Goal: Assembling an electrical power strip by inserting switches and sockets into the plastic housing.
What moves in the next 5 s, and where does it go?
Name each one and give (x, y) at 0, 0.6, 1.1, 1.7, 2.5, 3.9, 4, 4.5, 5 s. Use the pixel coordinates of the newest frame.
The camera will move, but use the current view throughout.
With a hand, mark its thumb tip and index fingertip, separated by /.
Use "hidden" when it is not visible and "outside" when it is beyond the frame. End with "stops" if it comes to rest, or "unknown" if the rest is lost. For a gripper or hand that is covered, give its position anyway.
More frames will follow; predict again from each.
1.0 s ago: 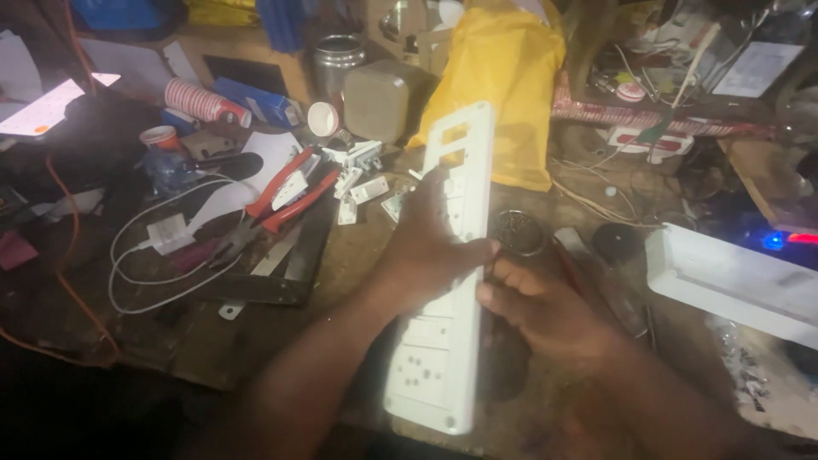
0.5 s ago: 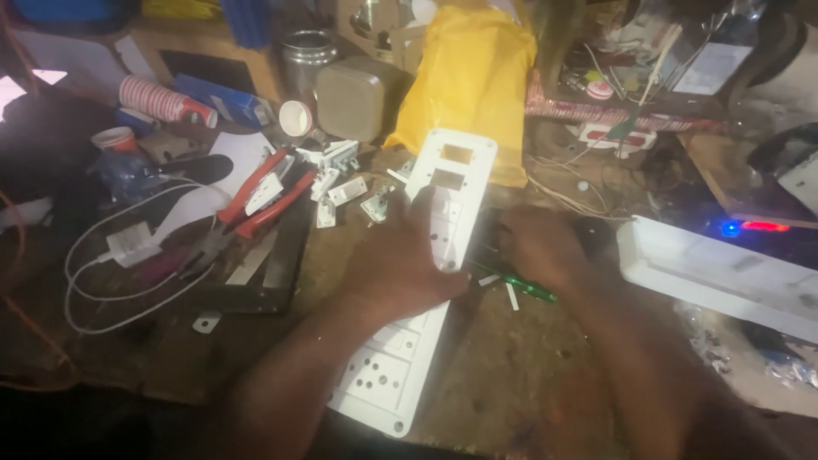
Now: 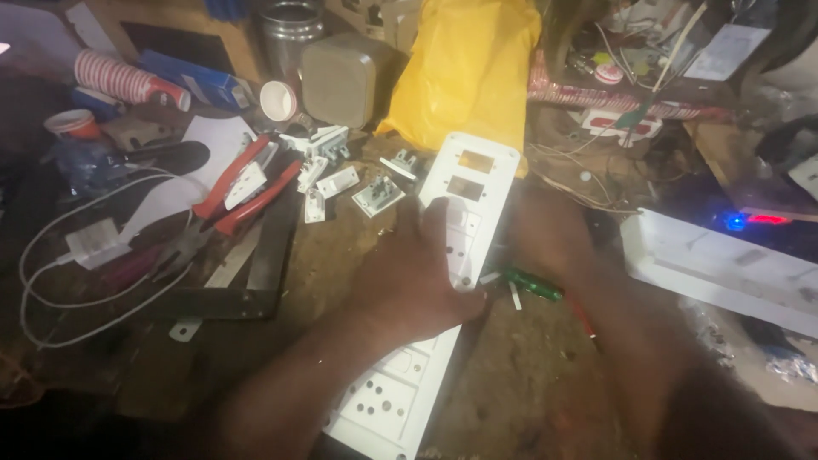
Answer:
white power strip faceplate with sockets: (428, 291) (431, 291) (433, 292) (432, 294) (428, 292) (457, 328) (462, 334) (468, 331) (469, 331)
left hand: (480, 300)/(438, 200) (486, 301)/(446, 206) (482, 306)/(442, 204) (491, 305)/(445, 205) (472, 296)/(429, 196) (514, 339)/(474, 261) (513, 354)/(483, 267) (506, 360)/(490, 266) (507, 347)/(484, 268)
right hand: (514, 222)/(514, 210) (489, 225)/(485, 215) (481, 234)/(474, 221) (492, 238)/(477, 227) (526, 228)/(530, 225) (505, 212)/(502, 204) (498, 235)/(492, 224) (498, 255)/(484, 247) (498, 265)/(481, 254)

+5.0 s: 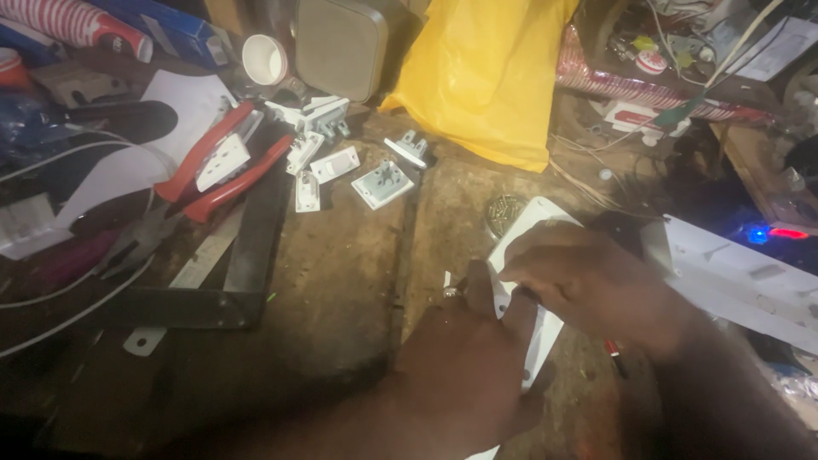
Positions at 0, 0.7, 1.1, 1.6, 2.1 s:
white power strip faceplate with sockets: (491, 365) (490, 365) (486, 363) (485, 354) (481, 327)
left hand: (539, 392)/(515, 292) (540, 382)/(508, 288) (534, 377)/(498, 291) (536, 377)/(504, 285) (535, 367)/(542, 265)
right hand: (527, 287)/(509, 273) (519, 284)/(511, 270) (506, 271)/(506, 266) (535, 269)/(519, 260) (576, 200)/(557, 174)

